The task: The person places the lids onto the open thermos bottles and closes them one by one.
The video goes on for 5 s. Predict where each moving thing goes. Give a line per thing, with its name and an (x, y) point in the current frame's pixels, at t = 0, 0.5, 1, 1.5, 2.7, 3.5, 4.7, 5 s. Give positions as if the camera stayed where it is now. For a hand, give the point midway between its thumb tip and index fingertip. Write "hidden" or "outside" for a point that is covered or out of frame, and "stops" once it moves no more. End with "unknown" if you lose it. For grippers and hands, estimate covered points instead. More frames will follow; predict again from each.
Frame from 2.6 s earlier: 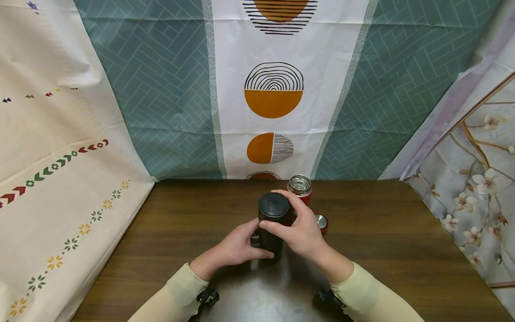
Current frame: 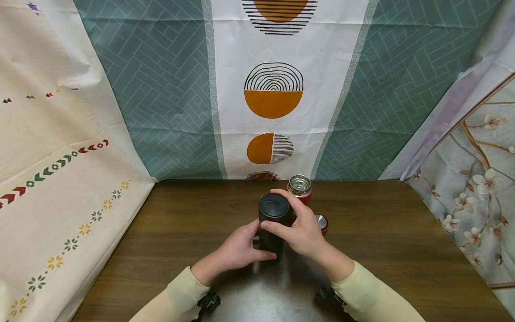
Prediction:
left hand: (274, 238) (274, 238) (275, 241) (274, 245) (276, 241) (275, 240) (275, 244) (275, 248)

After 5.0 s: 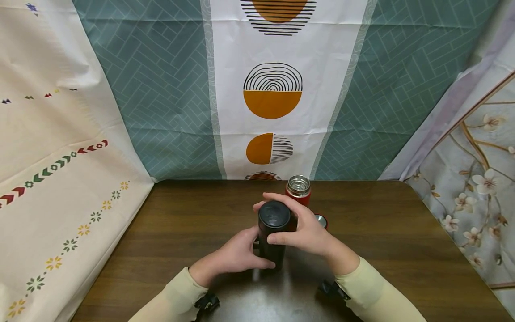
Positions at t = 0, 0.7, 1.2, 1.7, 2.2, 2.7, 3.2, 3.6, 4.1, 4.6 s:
left hand: (275, 249) (276, 250) (276, 249) (277, 245) (276, 239) (275, 237) (274, 238) (274, 239) (276, 245) (276, 256)

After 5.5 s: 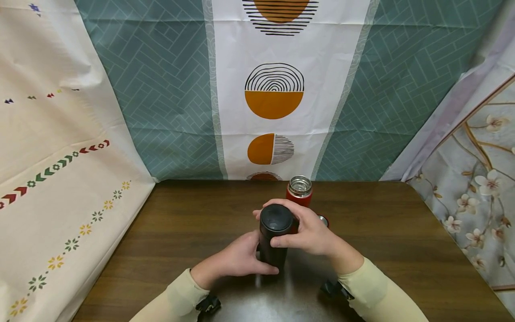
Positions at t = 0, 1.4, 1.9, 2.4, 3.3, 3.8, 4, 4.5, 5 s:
left hand: (278, 254) (276, 242) (275, 240) (275, 241) (276, 242) (277, 246) (279, 253) (281, 262) (281, 258)
right hand: (265, 226) (262, 216) (261, 215) (262, 214) (263, 212) (264, 213) (263, 220) (264, 223) (263, 226)

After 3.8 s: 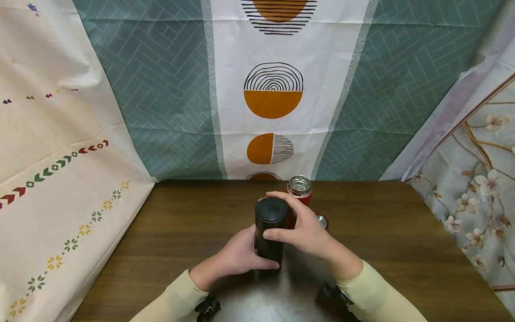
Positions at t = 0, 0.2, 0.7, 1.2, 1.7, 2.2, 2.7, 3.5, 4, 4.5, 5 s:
black thermos bottle: (270, 246) (271, 253) (273, 258) (272, 255) (271, 251) (270, 248) (270, 245) (260, 237) (250, 226) (245, 218) (240, 213)
black thermos lid: (271, 211) (274, 217) (274, 221) (274, 221) (273, 218) (272, 216) (272, 213) (262, 205) (251, 195) (244, 188) (239, 183)
left hand: (276, 246) (279, 252) (280, 262) (280, 258) (279, 253) (278, 248) (275, 242) (267, 236) (257, 225) (251, 218) (246, 212)
right hand: (263, 213) (262, 220) (263, 223) (262, 226) (262, 225) (260, 222) (260, 217) (251, 207) (242, 196) (235, 190) (230, 184)

